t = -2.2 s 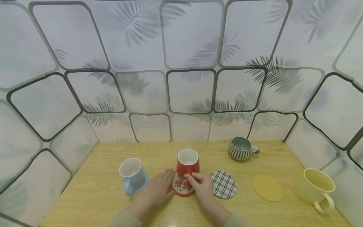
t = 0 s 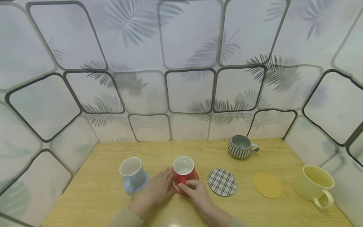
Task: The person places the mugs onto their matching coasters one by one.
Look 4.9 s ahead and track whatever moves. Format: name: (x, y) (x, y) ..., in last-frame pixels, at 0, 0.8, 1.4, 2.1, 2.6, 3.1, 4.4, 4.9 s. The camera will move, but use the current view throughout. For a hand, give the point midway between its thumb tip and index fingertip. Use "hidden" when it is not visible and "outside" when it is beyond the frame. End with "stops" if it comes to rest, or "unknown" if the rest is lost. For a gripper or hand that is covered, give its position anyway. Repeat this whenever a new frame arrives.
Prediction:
left hand: (175, 180) (176, 180) (176, 180) (174, 179) (173, 179) (171, 179) (171, 170) (178, 171)
right hand: (178, 184) (178, 185) (180, 185) (185, 187) (191, 187) (194, 182) (207, 170) (211, 167)

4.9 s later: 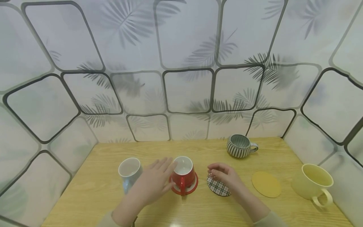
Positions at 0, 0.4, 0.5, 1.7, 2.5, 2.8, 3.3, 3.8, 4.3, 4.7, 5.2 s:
left hand: (176, 172) (183, 177) (184, 177) (199, 188) (207, 194) (209, 195) (212, 197) (213, 197) (215, 193) (217, 191) (217, 189)
right hand: (209, 168) (213, 167) (214, 167) (225, 163) (233, 161) (237, 159) (241, 158) (246, 157) (253, 156) (258, 155) (261, 154)

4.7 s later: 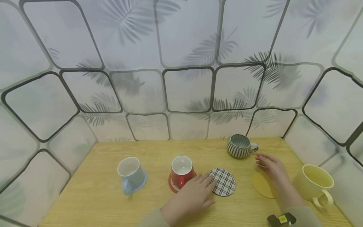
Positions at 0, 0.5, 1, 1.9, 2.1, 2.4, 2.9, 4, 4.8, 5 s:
left hand: (216, 191) (216, 189) (216, 184) (214, 181) (215, 181) unknown
right hand: (258, 155) (261, 154) (262, 152) (264, 151) (264, 150) (264, 148) (262, 146) (255, 144) (251, 145) (251, 145)

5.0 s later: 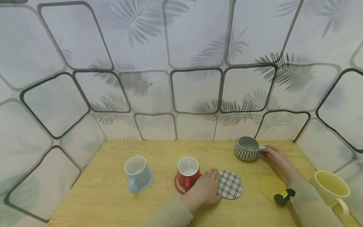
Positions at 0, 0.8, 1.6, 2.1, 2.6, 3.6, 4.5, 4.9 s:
right hand: (260, 148) (257, 154) (255, 158) (253, 158) (255, 158) (258, 159) (255, 164) (254, 166)

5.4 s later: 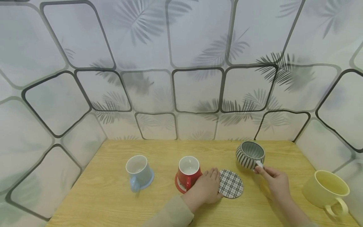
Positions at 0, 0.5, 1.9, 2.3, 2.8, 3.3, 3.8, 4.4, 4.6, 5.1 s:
black and white striped cup: (250, 156) (249, 158) (241, 169) (238, 173) (235, 174) (233, 175) stops
right hand: (254, 167) (253, 171) (244, 183) (241, 185) (239, 187) (236, 189) (234, 192) stops

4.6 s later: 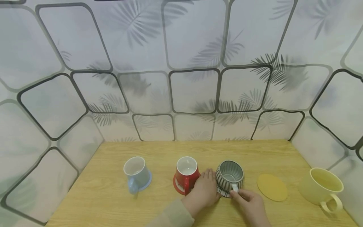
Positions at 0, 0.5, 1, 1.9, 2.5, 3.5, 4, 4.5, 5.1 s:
left hand: (218, 183) (218, 183) (218, 182) (218, 183) (217, 183) (214, 186) (213, 186) (216, 182) (224, 178)
right hand: (230, 191) (230, 192) (232, 193) (231, 192) (232, 193) (236, 192) (238, 189) (242, 184) (251, 178)

